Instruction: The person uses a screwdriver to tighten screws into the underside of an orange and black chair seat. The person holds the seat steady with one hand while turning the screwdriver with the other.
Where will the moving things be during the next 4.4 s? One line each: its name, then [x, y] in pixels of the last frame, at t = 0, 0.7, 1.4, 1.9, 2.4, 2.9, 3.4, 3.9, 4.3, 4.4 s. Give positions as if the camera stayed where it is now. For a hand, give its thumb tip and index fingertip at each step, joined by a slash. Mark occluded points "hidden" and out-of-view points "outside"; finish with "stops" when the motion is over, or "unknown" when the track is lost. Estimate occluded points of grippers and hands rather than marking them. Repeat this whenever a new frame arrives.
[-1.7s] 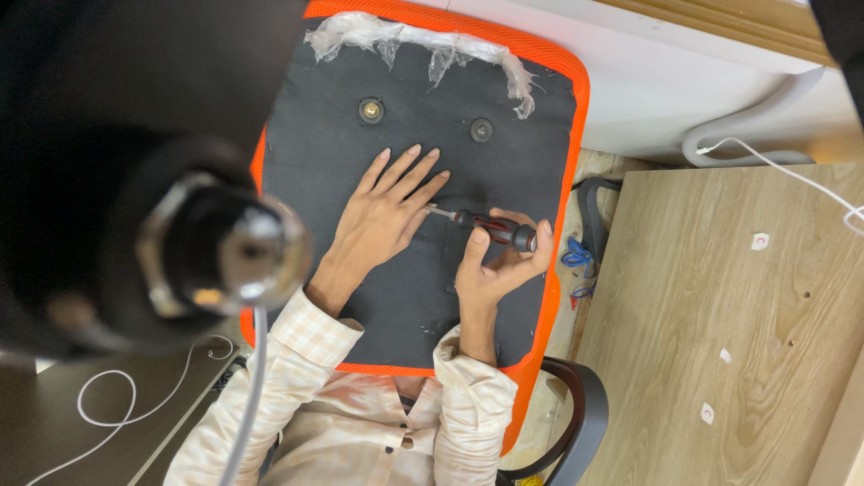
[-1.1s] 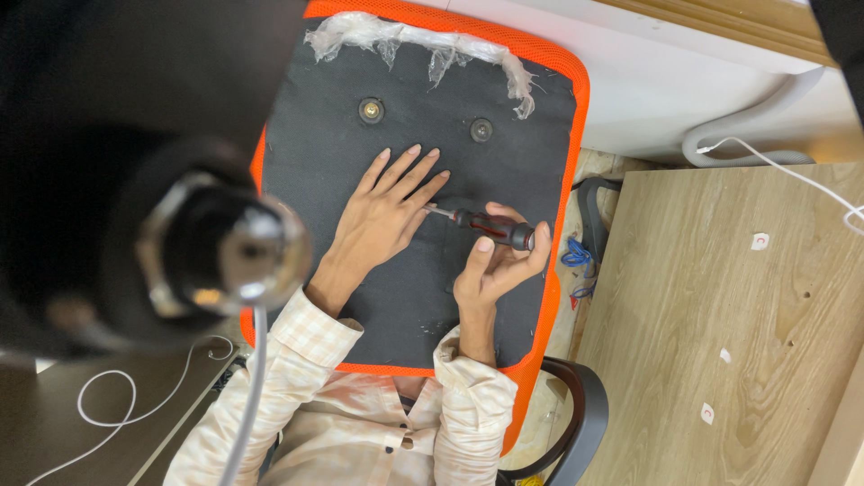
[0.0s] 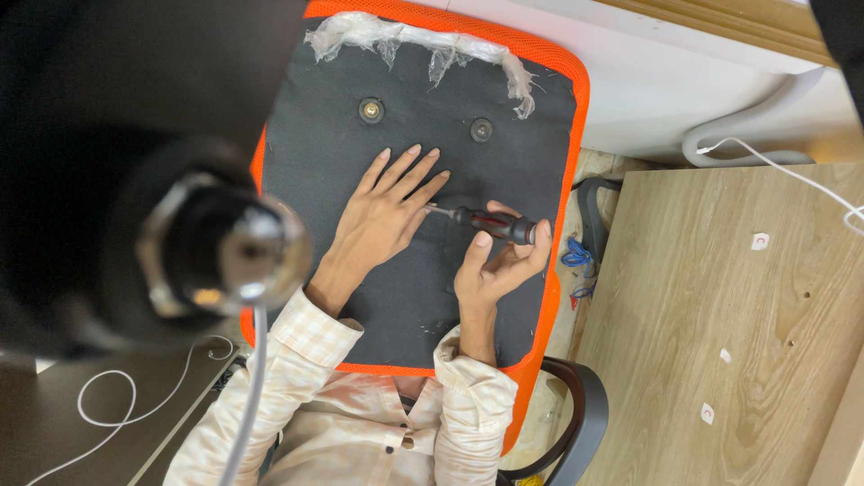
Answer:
right hand: [485, 232]/[544, 221] [471, 235]/[540, 231] [482, 234]/[544, 226] [483, 243]/[540, 228] [486, 236]/[541, 222] [482, 238]/[541, 226] [484, 244]/[542, 228] [470, 247]/[528, 236] [483, 248]/[552, 232] [491, 242]/[557, 230]

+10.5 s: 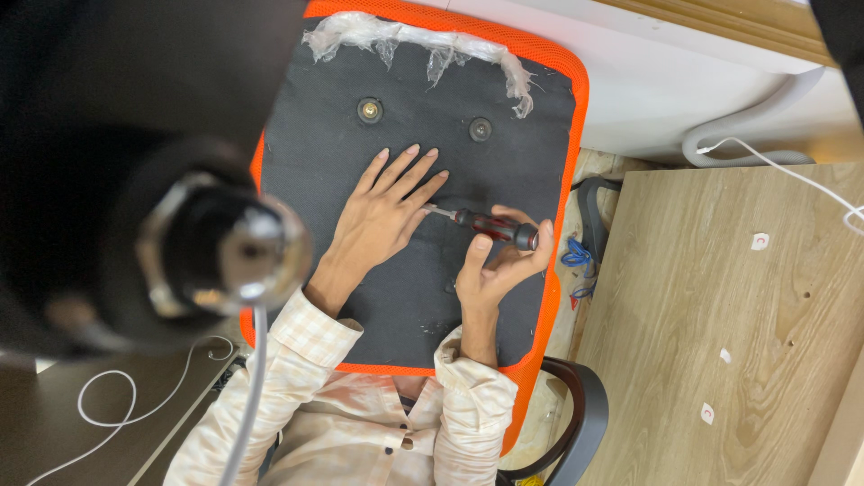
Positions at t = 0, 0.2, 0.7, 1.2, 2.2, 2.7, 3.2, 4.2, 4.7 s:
black and red screwdriver: [491, 227] [490, 225] [494, 225] [491, 225] [501, 218] [496, 220] [498, 220] [535, 152] [529, 149]
right hand: [483, 234]/[547, 220] [486, 231]/[545, 218] [490, 232]/[553, 217] [483, 235]/[551, 223] [495, 229]/[563, 216] [486, 225]/[554, 215] [489, 232]/[559, 219] [527, 160]/[584, 154] [518, 150]/[566, 142]

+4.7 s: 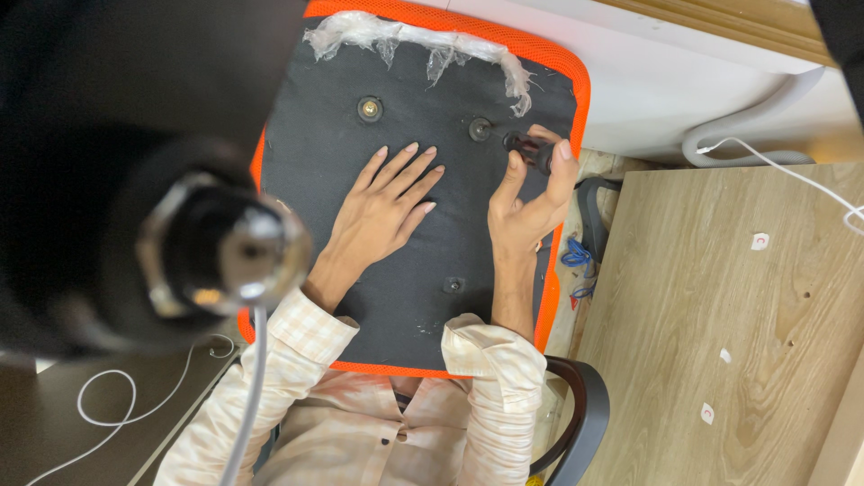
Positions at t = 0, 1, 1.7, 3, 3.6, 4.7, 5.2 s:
black and red screwdriver: [528, 147] [523, 117] [514, 127] [502, 140] [518, 127] [496, 131] [505, 151]
right hand: [517, 149]/[565, 140] [512, 114]/[554, 81] [501, 125]/[538, 95] [459, 118]/[482, 90] [507, 129]/[550, 96] [470, 124]/[513, 90] [494, 153]/[537, 138]

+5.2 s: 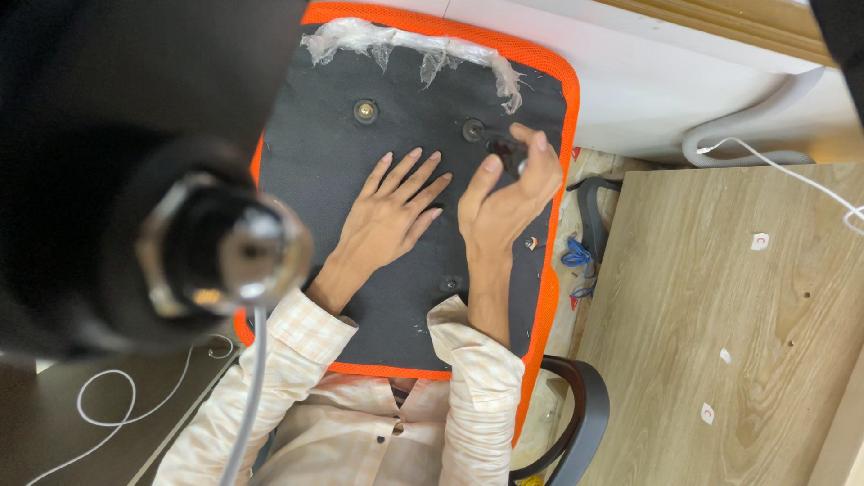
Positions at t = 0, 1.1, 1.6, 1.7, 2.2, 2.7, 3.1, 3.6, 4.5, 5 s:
black and red screwdriver: [505, 151] [527, 172] [520, 172] [520, 172] [522, 176] [508, 181] [507, 159] [535, 169] [511, 176] [512, 184]
right hand: [494, 153]/[537, 138] [522, 176]/[582, 175] [512, 181]/[571, 182] [518, 176]/[571, 178] [515, 181]/[571, 183] [499, 188]/[552, 196] [507, 181]/[555, 169] [532, 185]/[587, 183] [503, 187]/[549, 188] [501, 179]/[552, 181]

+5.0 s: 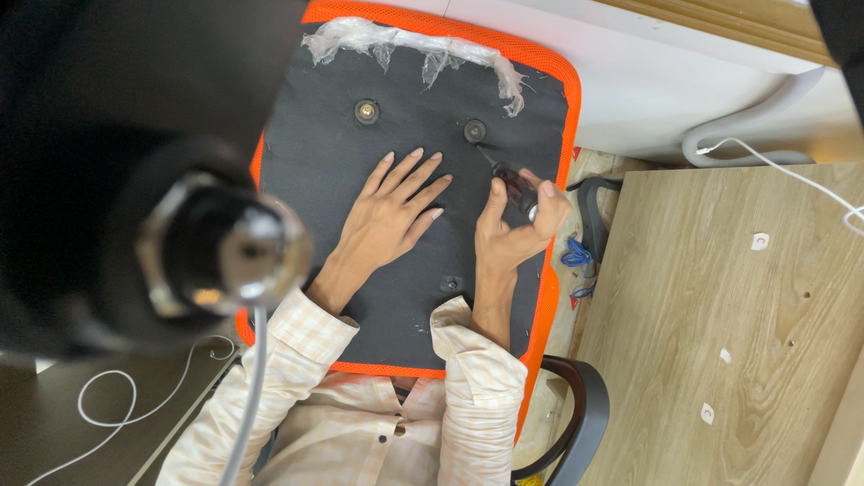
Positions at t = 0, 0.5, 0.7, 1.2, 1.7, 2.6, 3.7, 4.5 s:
black and red screwdriver: [512, 184] [520, 182] [531, 180] [534, 186] [520, 154] [516, 132] [508, 138] hidden
right hand: [501, 179]/[552, 181] [507, 186]/[565, 187] [517, 182]/[587, 186] [524, 185]/[589, 197] [508, 154]/[560, 153] [502, 130]/[543, 105] [491, 114]/[527, 74] [491, 122]/[519, 81]

